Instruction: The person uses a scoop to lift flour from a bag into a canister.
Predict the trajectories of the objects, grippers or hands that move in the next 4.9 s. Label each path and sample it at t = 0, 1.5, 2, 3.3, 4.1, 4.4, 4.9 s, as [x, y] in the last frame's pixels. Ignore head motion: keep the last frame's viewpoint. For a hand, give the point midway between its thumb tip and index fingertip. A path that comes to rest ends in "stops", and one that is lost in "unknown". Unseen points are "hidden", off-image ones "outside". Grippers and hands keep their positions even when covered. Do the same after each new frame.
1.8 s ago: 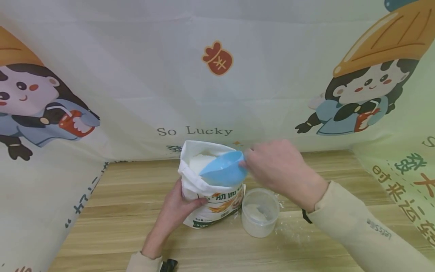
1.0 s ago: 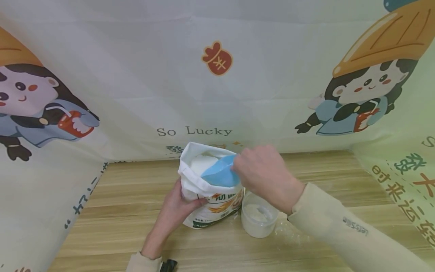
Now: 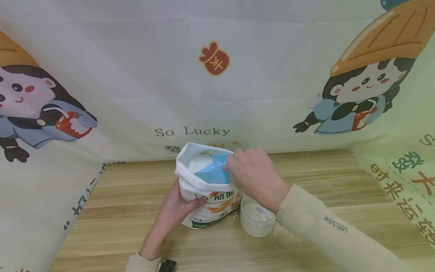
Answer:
blue plastic scoop: [215, 170] [211, 166] [212, 165] [222, 155] [238, 153] [252, 153] [275, 160]
right hand: [229, 168] [222, 165] [224, 167] [237, 160] [255, 161] [269, 163] [291, 170]

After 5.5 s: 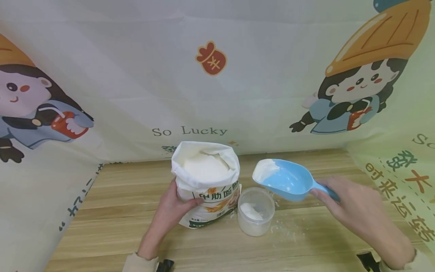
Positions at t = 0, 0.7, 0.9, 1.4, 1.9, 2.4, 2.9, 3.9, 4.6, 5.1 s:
blue plastic scoop: [287, 179] [285, 197] [284, 199] [283, 198] [279, 198] [277, 197] [276, 195] [278, 189] [255, 165] [229, 164]
right hand: [301, 186] [296, 197] [294, 197] [295, 198] [288, 196] [285, 194] [288, 192] [294, 187] [277, 169] [252, 165]

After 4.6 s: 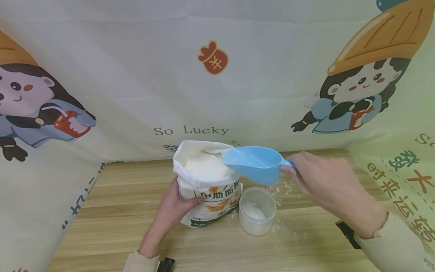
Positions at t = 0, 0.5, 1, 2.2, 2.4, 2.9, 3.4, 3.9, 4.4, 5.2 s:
blue plastic scoop: [256, 164] [231, 164] [228, 170] [216, 171] [215, 171] [212, 169] [210, 165] [209, 163] [213, 162] [214, 169]
right hand: [278, 169] [254, 165] [243, 168] [237, 169] [235, 168] [230, 167] [222, 166] [222, 165] [230, 166] [223, 171]

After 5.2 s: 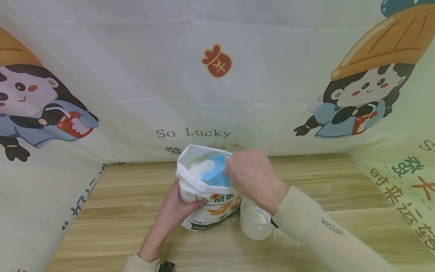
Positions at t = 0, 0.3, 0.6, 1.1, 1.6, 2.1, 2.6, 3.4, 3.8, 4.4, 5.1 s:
blue plastic scoop: [216, 172] [212, 168] [211, 167] [211, 165] [218, 162] [227, 159] [235, 159] [265, 164] [280, 175] [289, 194] [287, 202]
right hand: [224, 174] [222, 172] [223, 170] [226, 169] [233, 166] [242, 164] [252, 166] [282, 173] [296, 181] [303, 195] [298, 198]

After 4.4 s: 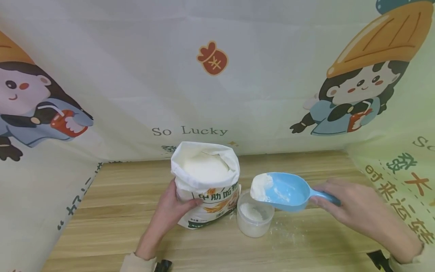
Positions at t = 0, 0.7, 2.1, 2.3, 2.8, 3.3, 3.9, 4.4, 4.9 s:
blue plastic scoop: [285, 191] [283, 200] [277, 198] [276, 198] [274, 196] [274, 195] [282, 187] [268, 169] [248, 155]
right hand: [299, 192] [294, 195] [285, 194] [286, 194] [283, 193] [283, 193] [298, 186] [287, 171] [270, 155]

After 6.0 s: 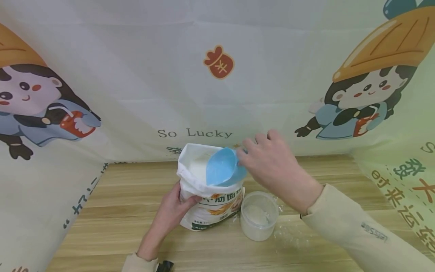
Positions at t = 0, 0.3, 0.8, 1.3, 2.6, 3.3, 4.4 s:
blue plastic scoop: [225, 168] [223, 171] [219, 172] [216, 173] [212, 172] [214, 168] [223, 160]
right hand: [237, 158] [240, 159] [234, 162] [231, 166] [224, 168] [229, 166] [240, 162]

